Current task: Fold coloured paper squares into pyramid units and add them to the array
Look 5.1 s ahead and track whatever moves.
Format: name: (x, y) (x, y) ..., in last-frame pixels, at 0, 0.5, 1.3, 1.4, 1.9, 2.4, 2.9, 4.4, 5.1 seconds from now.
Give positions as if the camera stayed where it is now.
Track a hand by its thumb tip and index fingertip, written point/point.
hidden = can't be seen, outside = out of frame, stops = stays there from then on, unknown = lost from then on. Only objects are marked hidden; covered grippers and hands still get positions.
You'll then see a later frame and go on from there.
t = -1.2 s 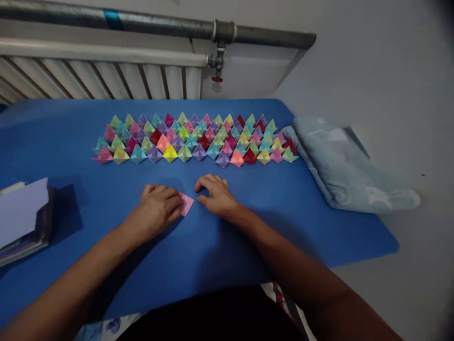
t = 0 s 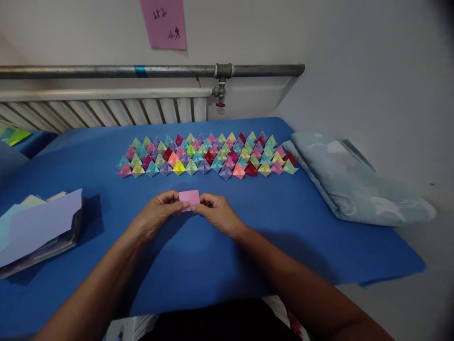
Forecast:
pink origami paper: (189, 200) (192, 202) (194, 209) (195, 208) (195, 208) (195, 206) (196, 204) (195, 204) (198, 206)
left hand: (190, 202)/(183, 203) (191, 200)/(191, 203) (188, 210)/(194, 210) (190, 210)/(195, 211) (188, 210)/(197, 208) (192, 211)/(196, 206) (192, 202)/(192, 207) (183, 214)/(195, 208) (194, 206)/(193, 207)
right hand: (191, 206)/(194, 209) (197, 201)/(195, 200) (205, 210)/(194, 208) (205, 210)/(194, 209) (204, 212)/(201, 212) (202, 209)/(203, 212) (200, 205)/(203, 211) (200, 205)/(202, 207) (204, 204)/(205, 204)

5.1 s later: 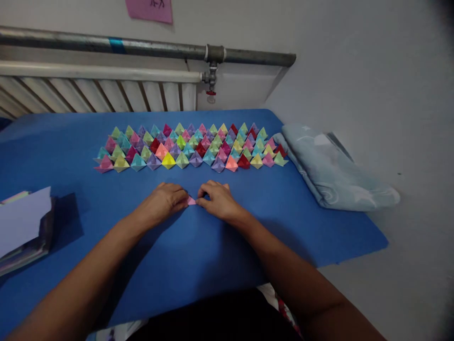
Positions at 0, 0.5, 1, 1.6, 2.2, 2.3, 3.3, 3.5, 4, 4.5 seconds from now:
pink origami paper: (191, 201) (190, 194) (185, 191) (182, 189) (183, 193) (184, 194) (183, 192) (184, 197) (187, 196) (185, 199)
left hand: (186, 201)/(185, 203) (187, 196)/(188, 195) (183, 191)/(185, 187) (179, 185)/(177, 184) (186, 196)/(181, 187) (188, 197)/(182, 188) (188, 192)/(182, 200) (188, 195)/(181, 205) (190, 200)/(182, 209) (186, 194)/(182, 203)
right hand: (197, 198)/(198, 198) (202, 185)/(203, 187) (186, 192)/(186, 189) (192, 192)/(182, 193) (185, 191)/(190, 195) (187, 191)/(190, 196) (185, 193)/(193, 201) (185, 193)/(190, 199) (186, 189)/(191, 197) (183, 195)/(187, 197)

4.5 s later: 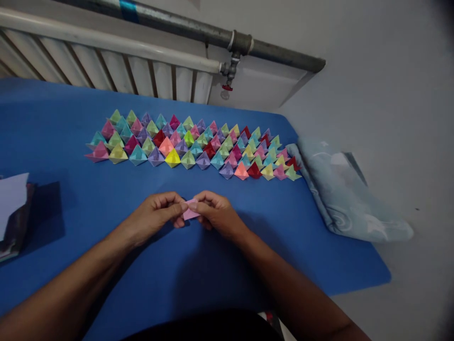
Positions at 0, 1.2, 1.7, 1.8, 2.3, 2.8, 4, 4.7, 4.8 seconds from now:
left hand: (194, 206)/(186, 213) (182, 215)/(183, 219) (187, 221)/(187, 221) (188, 221)/(186, 221) (188, 214)/(180, 221) (183, 211)/(174, 218) (170, 227)/(186, 215) (167, 231)/(180, 218) (166, 232)/(180, 219)
right hand: (189, 204)/(192, 206) (196, 220)/(186, 216) (192, 219)/(187, 217) (190, 218)/(188, 219) (191, 215)/(192, 219) (191, 212)/(194, 216) (191, 211)/(196, 214) (197, 210)/(198, 214) (197, 210)/(198, 214)

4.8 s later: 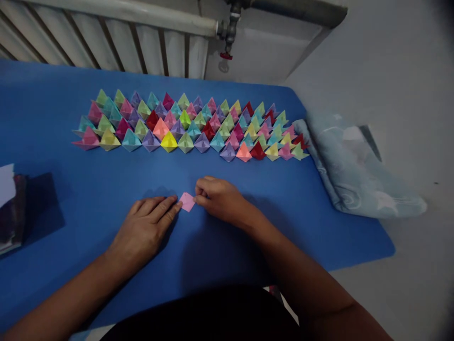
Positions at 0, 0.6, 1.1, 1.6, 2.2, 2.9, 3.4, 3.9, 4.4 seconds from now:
pink origami paper: (187, 202) (186, 204) (186, 182) (188, 187) stops
left hand: (168, 219)/(181, 205) (183, 202)/(188, 196) (189, 185)/(178, 184) (189, 189)/(185, 182) (185, 190)/(185, 193) (185, 193)/(185, 194) (182, 189)/(182, 194) stops
right hand: (198, 196)/(199, 199) (198, 194)/(201, 195) (189, 185)/(194, 189) (191, 190)/(199, 196) (190, 191)/(190, 196) (195, 197)/(190, 194) (193, 189)/(192, 193) (193, 187)/(195, 193) (191, 187)/(196, 191)

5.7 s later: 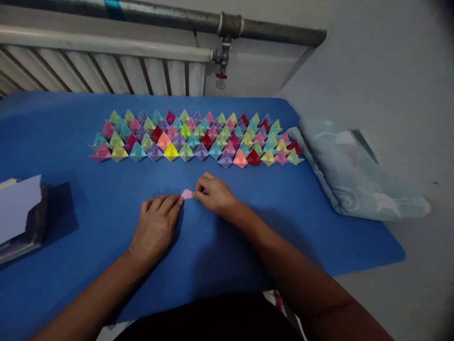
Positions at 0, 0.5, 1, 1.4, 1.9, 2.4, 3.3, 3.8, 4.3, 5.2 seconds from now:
left hand: (173, 210)/(184, 199) (175, 210)/(186, 199) (175, 210)/(183, 200) (184, 203)/(190, 195) (179, 198)/(186, 195) (181, 196)/(184, 192) (181, 195)/(185, 196) (172, 184)/(174, 186) (182, 188)/(176, 182) (180, 190)/(180, 186)
right hand: (195, 191)/(197, 195) (197, 193)/(198, 195) (199, 191)/(198, 194) (197, 191)/(197, 195) (197, 193)/(197, 195) (192, 192)/(190, 193) (192, 193)/(188, 197) (193, 184)/(194, 189) (191, 187)/(187, 193) (189, 188)/(190, 189)

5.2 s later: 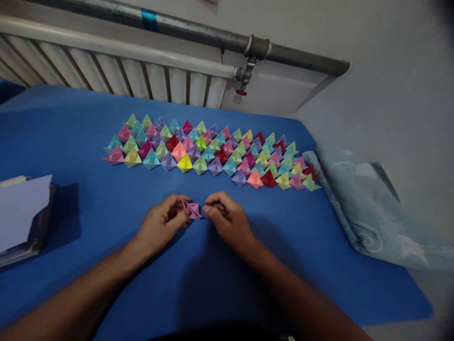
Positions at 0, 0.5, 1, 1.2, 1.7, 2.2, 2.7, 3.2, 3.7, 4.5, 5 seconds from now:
pink origami paper: (193, 210) (193, 220) (193, 221) (195, 223) (187, 207) (193, 209) (191, 226) (193, 218) (193, 216) (191, 221) (194, 220)
left hand: (193, 209)/(192, 203) (193, 215)/(201, 213) (192, 213)/(197, 212) (192, 216)/(195, 205) (190, 203)/(189, 199) (195, 209)/(196, 202) (193, 225)/(193, 219) (194, 214)/(193, 212) (194, 215)/(193, 209) (189, 210)/(194, 213) (190, 209)/(193, 214)
right hand: (203, 208)/(204, 209) (200, 213)/(197, 218) (198, 213)/(197, 220) (199, 212)/(199, 221) (194, 219)/(195, 209) (202, 212)/(201, 207) (199, 220)/(196, 216) (194, 219)/(191, 211) (201, 211)/(193, 212) (196, 212)/(193, 216) (198, 208)/(195, 214)

